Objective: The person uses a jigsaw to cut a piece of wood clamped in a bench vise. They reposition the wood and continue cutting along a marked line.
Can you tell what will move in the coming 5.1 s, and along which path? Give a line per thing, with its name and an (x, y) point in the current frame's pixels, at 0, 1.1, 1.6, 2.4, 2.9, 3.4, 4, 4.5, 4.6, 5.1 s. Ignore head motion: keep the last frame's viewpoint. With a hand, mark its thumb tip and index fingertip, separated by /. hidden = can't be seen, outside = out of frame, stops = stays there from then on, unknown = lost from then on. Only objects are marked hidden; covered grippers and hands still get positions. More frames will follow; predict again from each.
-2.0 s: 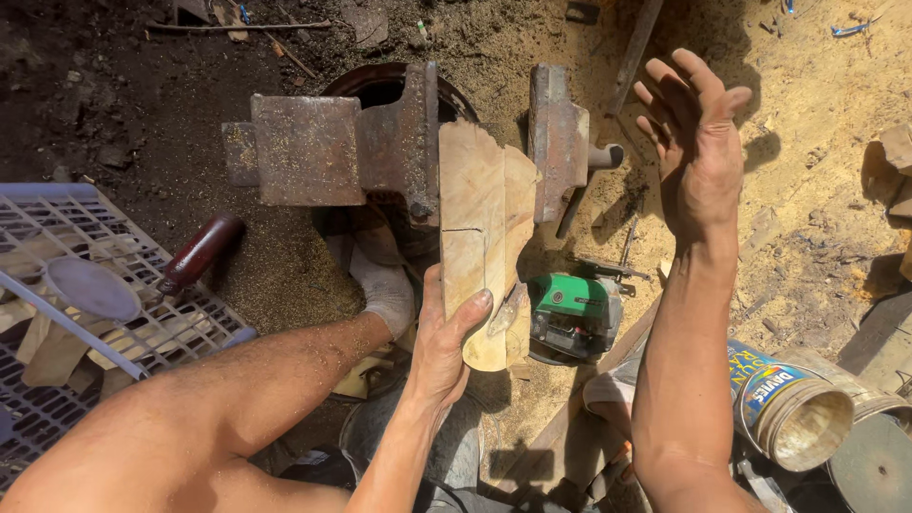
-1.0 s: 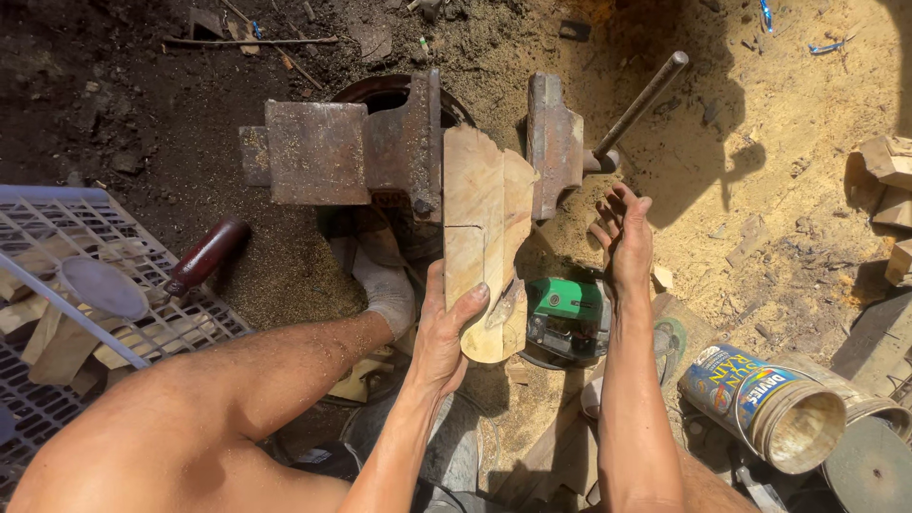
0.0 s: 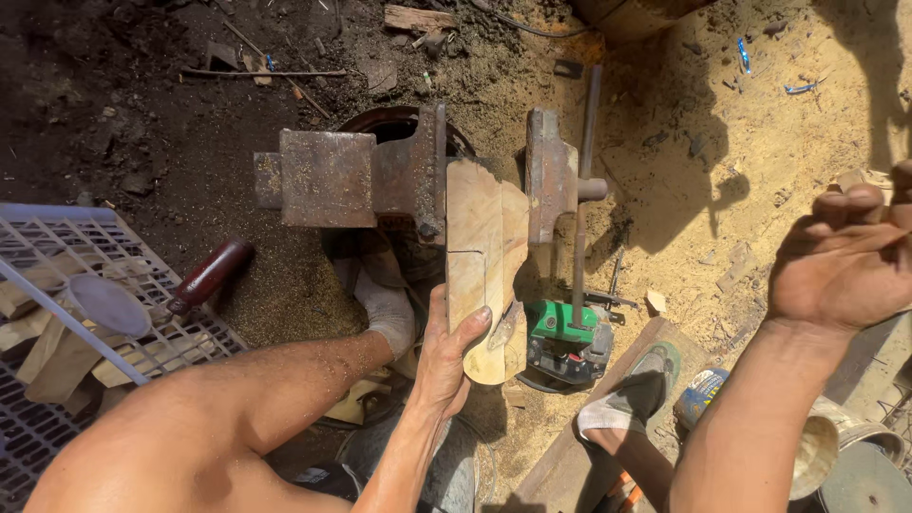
pale marked wood piece: (486, 262) (483, 252) (481, 265) (494, 268) (494, 268) (494, 268) (477, 302) (483, 277) stops
green and black jigsaw: (567, 339) (567, 339) (567, 339) (567, 339) (567, 339) (556, 336) (584, 343) outside outside outside
steel vise handle bar: (586, 192) (590, 236) (629, 210) (648, 285) (623, 148) (547, 257) stops
left hand: (486, 309)/(470, 274) (467, 296)/(464, 270) (474, 320)/(479, 273) (541, 98)/(543, 118) (562, 137)/(547, 135) (442, 226)/(428, 208) (443, 351)/(469, 340) (454, 335)/(450, 314) (454, 336)/(461, 316) (466, 323)/(458, 307)
right hand: (883, 216)/(813, 196) (621, 264)/(614, 255) (704, 192)/(655, 208) (697, 103)/(654, 131) outside/(635, 4) (601, 319)/(592, 321) (616, 348)/(600, 341) outside/(651, 505) outside outside

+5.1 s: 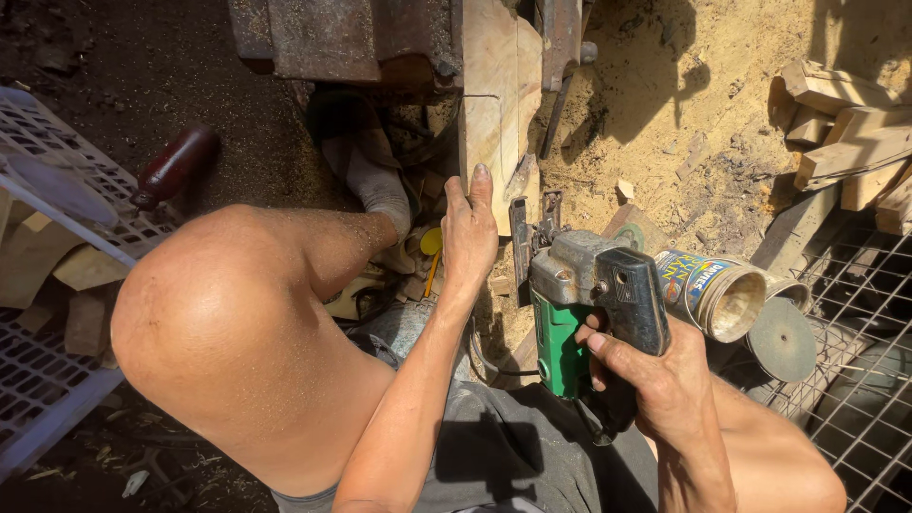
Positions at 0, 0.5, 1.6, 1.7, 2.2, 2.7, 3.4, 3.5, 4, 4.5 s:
green and black jigsaw: (587, 311) (588, 297) (590, 282) (590, 282) (590, 276) (590, 272) (591, 268) stops
left hand: (478, 171)/(459, 175) (482, 172)/(471, 184) (479, 173)/(470, 187) stops
right hand: (595, 341)/(594, 320) (615, 323)/(609, 317) (614, 313)/(613, 311) (615, 313)/(613, 310) (617, 310)/(611, 305) (619, 306)/(615, 310) (620, 300)/(625, 318) (620, 300)/(628, 317) (619, 297)/(629, 310) (614, 291)/(622, 307)

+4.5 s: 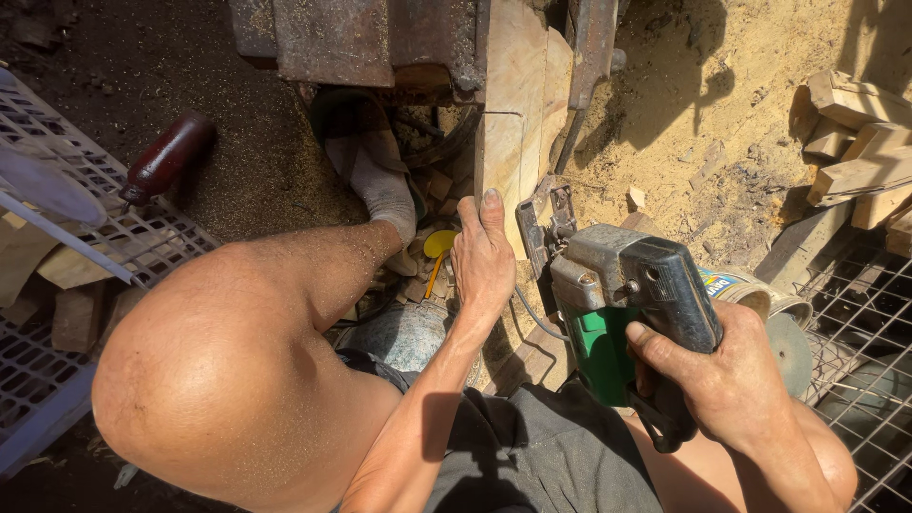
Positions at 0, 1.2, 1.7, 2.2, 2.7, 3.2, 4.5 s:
green and black jigsaw: (618, 311) (624, 304) (627, 294) (633, 286) (635, 279) (636, 275) (631, 267)
right hand: (637, 334)/(644, 349) (639, 330)/(649, 337) (642, 329)/(659, 335) (648, 326)/(665, 320) (665, 337)/(673, 323) (668, 337)/(672, 317) (677, 327)/(674, 290)

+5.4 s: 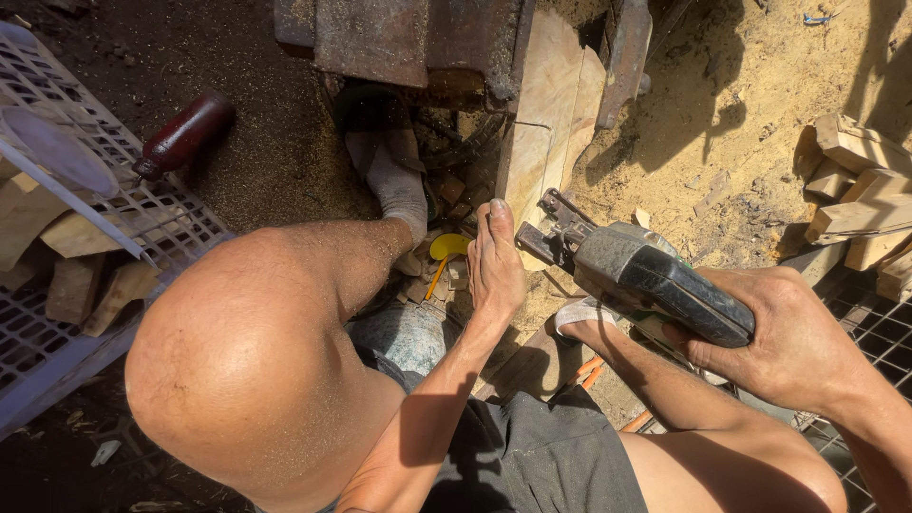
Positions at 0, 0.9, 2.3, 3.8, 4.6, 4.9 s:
left hand: (498, 209)/(486, 203) (494, 208)/(489, 203) (494, 206)/(507, 208) (493, 207)/(510, 214) (495, 206)/(508, 211) (494, 208)/(511, 218)
right hand: (685, 347)/(680, 305) (685, 351)/(669, 303) (678, 353)/(681, 331) (661, 344)/(681, 345) (661, 346)/(668, 339) (652, 343)/(669, 341)

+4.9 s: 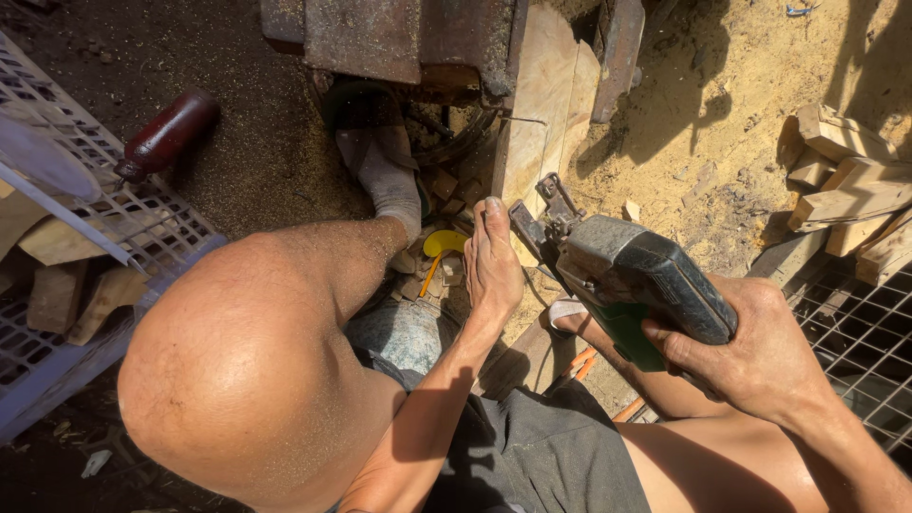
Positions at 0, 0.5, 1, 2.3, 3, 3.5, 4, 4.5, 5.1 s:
green and black jigsaw: (631, 288) (628, 289) (624, 288) (614, 289) (613, 294) stops
right hand: (650, 335)/(666, 332) (647, 334)/(665, 336) (646, 333)/(657, 332) (628, 328)/(646, 326) (622, 325)/(641, 330) (626, 330)/(634, 339) (627, 326)/(630, 339) (628, 323)/(628, 339) (623, 319)/(620, 334)

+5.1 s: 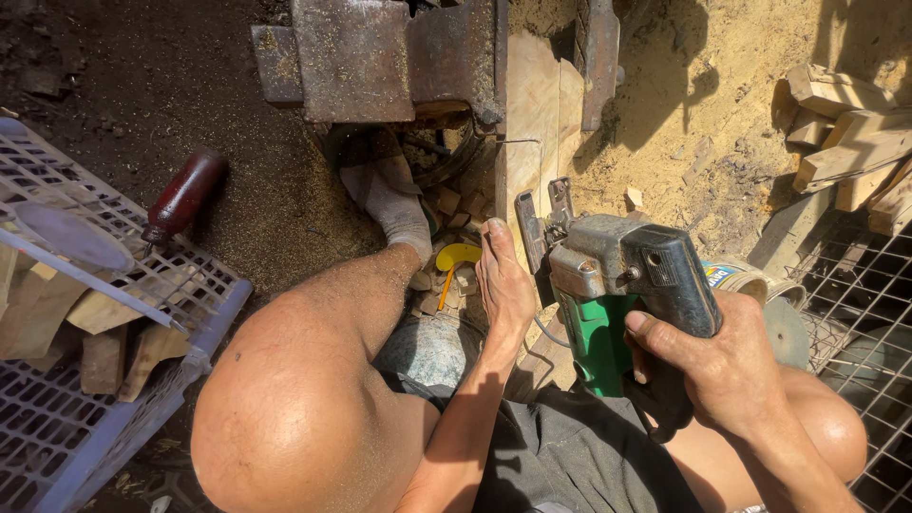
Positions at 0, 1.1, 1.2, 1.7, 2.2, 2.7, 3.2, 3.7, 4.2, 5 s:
left hand: (490, 225)/(505, 220) (525, 231)/(514, 212) (542, 240)/(524, 215) (539, 238)/(517, 221) (538, 235)/(523, 221) (533, 234)/(524, 224) (536, 234)/(521, 221) (534, 233)/(523, 222) (534, 234)/(520, 225) (535, 233)/(513, 226)
right hand: (637, 322)/(637, 335) (632, 321)/(633, 332) (631, 323)/(633, 337) (626, 325)/(626, 339) (623, 320)/(623, 335) (611, 309)/(618, 328) (616, 320)/(619, 329) stops

